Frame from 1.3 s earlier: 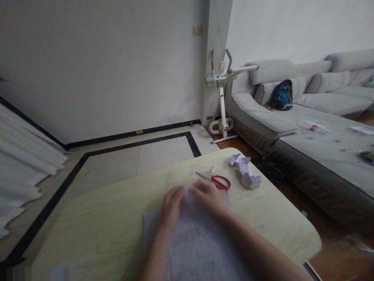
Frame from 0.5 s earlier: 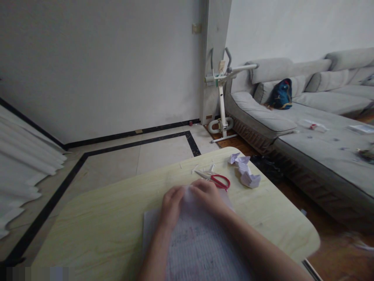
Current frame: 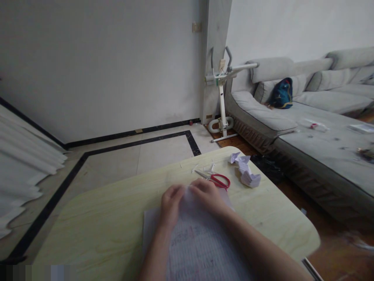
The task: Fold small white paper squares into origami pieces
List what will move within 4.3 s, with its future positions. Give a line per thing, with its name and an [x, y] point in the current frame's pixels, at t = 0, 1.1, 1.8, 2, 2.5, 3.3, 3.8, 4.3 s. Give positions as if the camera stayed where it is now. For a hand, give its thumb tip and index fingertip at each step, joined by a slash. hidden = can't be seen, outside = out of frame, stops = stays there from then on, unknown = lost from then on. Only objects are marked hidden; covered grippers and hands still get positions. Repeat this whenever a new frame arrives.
left hand: [184, 188]/[185, 189] [186, 189]/[186, 190] [185, 188]/[185, 191] [190, 189]/[190, 192] [187, 189]/[187, 193] [189, 189]/[191, 194] [189, 190]/[191, 195] [190, 191]/[190, 202]
right hand: [191, 187]/[190, 190] [192, 186]/[192, 189] [191, 188]/[193, 192] [194, 184]/[195, 190] [192, 186]/[194, 191] [194, 183]/[198, 188] stops

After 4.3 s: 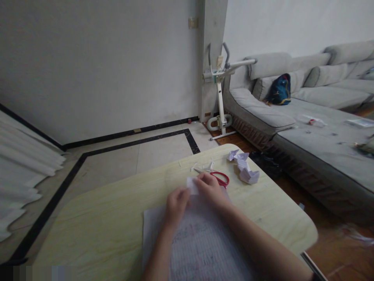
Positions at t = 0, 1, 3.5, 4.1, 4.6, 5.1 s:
smartphone with lit screen: [58, 275] [58, 275] outside outside outside outside
left hand: [190, 188]/[190, 199] [187, 186]/[188, 196] outside outside outside outside

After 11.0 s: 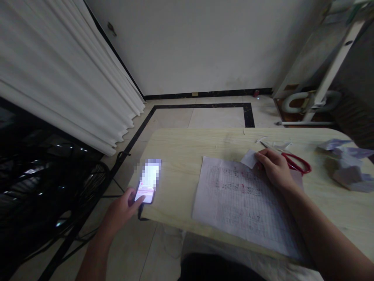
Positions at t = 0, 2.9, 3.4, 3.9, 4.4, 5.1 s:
smartphone with lit screen: [148, 183] [155, 176] stops
left hand: [143, 197]/[136, 199] [208, 158]/[207, 152] [251, 154]/[250, 158] [249, 161]/[248, 166] [243, 155]/[243, 156] [242, 155]/[246, 154]
right hand: [255, 154]/[257, 160] [257, 154]/[258, 161] [256, 154]/[255, 158] [257, 154]/[257, 156] [254, 154]/[255, 152] [254, 157]/[251, 156]

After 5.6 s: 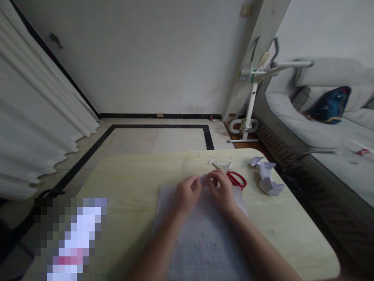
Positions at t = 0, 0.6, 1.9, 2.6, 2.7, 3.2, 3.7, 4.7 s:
left hand: [199, 180]/[202, 181] [198, 180]/[201, 180] [198, 182]/[200, 188] [197, 184]/[200, 189] [196, 184]/[199, 189] [195, 182]/[196, 190] [203, 178]/[205, 174] [207, 182]/[206, 177]
right hand: [208, 179]/[207, 181] [206, 182]/[206, 183] [205, 184]/[203, 183] [206, 184]/[203, 183] [206, 184]/[203, 183] [206, 186]/[201, 185] [208, 185]/[201, 179] [207, 177]/[206, 179]

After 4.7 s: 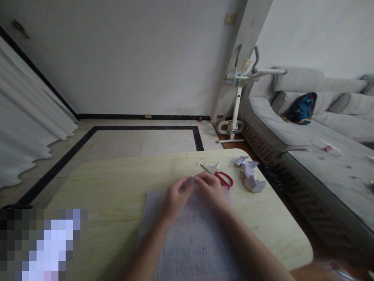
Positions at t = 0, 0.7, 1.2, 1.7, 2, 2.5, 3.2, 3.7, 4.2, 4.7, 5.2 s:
left hand: [194, 184]/[194, 179] [193, 184]/[193, 183] [191, 184]/[193, 186] [193, 185]/[193, 190] [195, 187]/[194, 188] [194, 187]/[193, 190] [191, 184]/[190, 193] [191, 185]/[189, 195] [189, 184]/[189, 192] [187, 184]/[184, 195] [186, 182]/[185, 192]
right hand: [195, 179]/[194, 181] [194, 179]/[192, 182] [196, 178]/[195, 183] [194, 179]/[192, 182] [195, 179]/[194, 181] [195, 179]/[194, 182] [195, 179]/[195, 182] [195, 180]/[196, 184] [194, 181]/[196, 188] [191, 183]/[192, 189] [190, 184]/[191, 190]

